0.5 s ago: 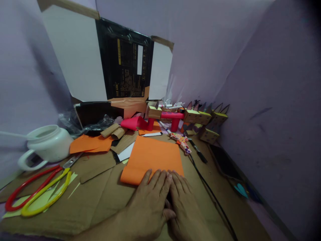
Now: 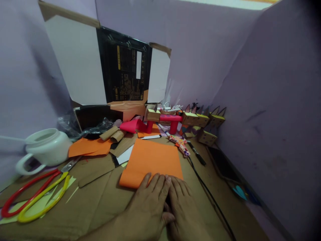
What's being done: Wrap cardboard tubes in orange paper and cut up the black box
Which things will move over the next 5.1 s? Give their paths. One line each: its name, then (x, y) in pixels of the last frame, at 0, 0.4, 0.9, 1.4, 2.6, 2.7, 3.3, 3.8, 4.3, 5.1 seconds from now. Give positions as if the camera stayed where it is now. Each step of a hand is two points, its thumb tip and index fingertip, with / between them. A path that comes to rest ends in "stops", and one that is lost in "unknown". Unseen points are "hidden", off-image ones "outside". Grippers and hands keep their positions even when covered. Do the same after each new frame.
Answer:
orange paper sheet rolled around a cardboard tube: (152, 163) (153, 164) (152, 169) (151, 170) (153, 165) stops
left hand: (174, 217)/(170, 181) (173, 194)/(173, 174) (165, 160)/(169, 152) (165, 160)/(169, 151) (178, 213)/(176, 181) (178, 213)/(176, 181) (178, 213)/(175, 181) (177, 214)/(175, 182) (178, 214)/(176, 182) (176, 212)/(176, 181)
right hand: (170, 202)/(163, 179) (167, 202)/(164, 179) (164, 195)/(165, 178) (165, 194)/(163, 181) (161, 197)/(160, 176) (161, 197)/(160, 176) (162, 196)/(161, 176) stops

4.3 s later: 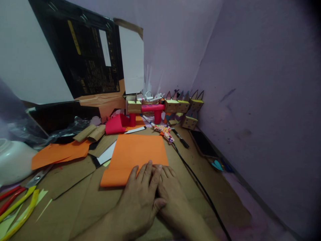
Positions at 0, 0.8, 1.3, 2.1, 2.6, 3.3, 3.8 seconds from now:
orange paper sheet rolled around a cardboard tube: (136, 159) (136, 159) (136, 159) (140, 151) (160, 141) (106, 110) (137, 138)
left hand: (164, 199)/(161, 170) (162, 198)/(161, 169) (162, 198)/(162, 169) (140, 189)/(143, 172) (141, 157)/(138, 142) (126, 142)/(121, 128) (138, 166)/(138, 148)
right hand: (149, 186)/(146, 167) (150, 184)/(145, 168) (151, 183)/(147, 169) (157, 165)/(146, 165) (175, 142)/(160, 137) (142, 168)/(129, 154) (156, 164)/(150, 155)

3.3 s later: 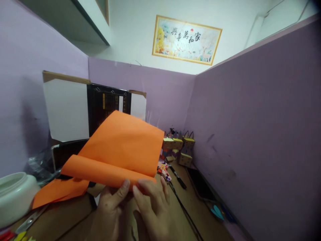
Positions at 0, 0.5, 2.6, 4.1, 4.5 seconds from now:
orange paper sheet rolled around a cardboard tube: (120, 153) (138, 176) (148, 192) (152, 175) (156, 176)
left hand: (131, 179)/(127, 166) (137, 205)/(139, 186) (137, 194)/(140, 196) (128, 212)/(135, 207) outside
right hand: (141, 206)/(135, 190) (154, 204)/(149, 194) (154, 203)/(143, 201) (158, 183)/(157, 173) (161, 184)/(160, 175)

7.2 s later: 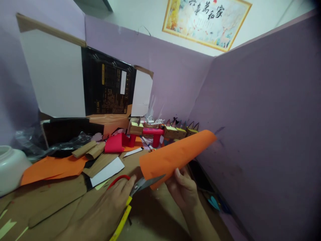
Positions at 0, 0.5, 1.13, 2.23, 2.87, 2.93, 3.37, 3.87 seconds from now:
orange paper sheet rolled around a cardboard tube: (176, 157) (176, 156) (169, 160) (157, 164) (157, 164) (157, 164) (153, 165) (151, 166)
left hand: (116, 203)/(136, 179) (119, 204)/(137, 187) (118, 203)/(137, 183) (122, 202)/(138, 184) unknown
right hand: (175, 169)/(174, 154) (176, 167)/(176, 155) (170, 172)/(166, 156) (158, 179)/(156, 164) (157, 179)/(155, 166) (157, 179)/(155, 166) (154, 184)/(150, 168) (154, 180)/(151, 168)

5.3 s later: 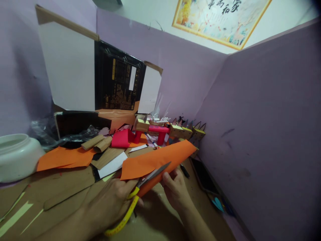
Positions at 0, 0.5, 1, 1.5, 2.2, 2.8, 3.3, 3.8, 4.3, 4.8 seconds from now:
orange paper sheet rolled around a cardboard tube: (158, 163) (158, 163) (157, 163) (154, 163) (150, 164) (152, 172) (153, 171) (152, 170) (149, 163) (148, 160)
left hand: (131, 196)/(138, 195) (135, 199)/(139, 185) (137, 195)/(139, 190) (136, 192)/(140, 182) (143, 194)/(145, 191) (149, 196)/(145, 205) (148, 198)/(144, 205) (145, 194)/(143, 199) (142, 196)/(145, 187) (131, 195)/(141, 184)
right hand: (164, 173)/(160, 164) (164, 174)/(160, 164) (162, 173)/(159, 164) (158, 177)/(156, 164) (160, 172)/(155, 163) (166, 163)/(161, 164) (167, 161)/(160, 164) (161, 166)/(156, 161) (161, 168)/(161, 159) (160, 168)/(161, 159)

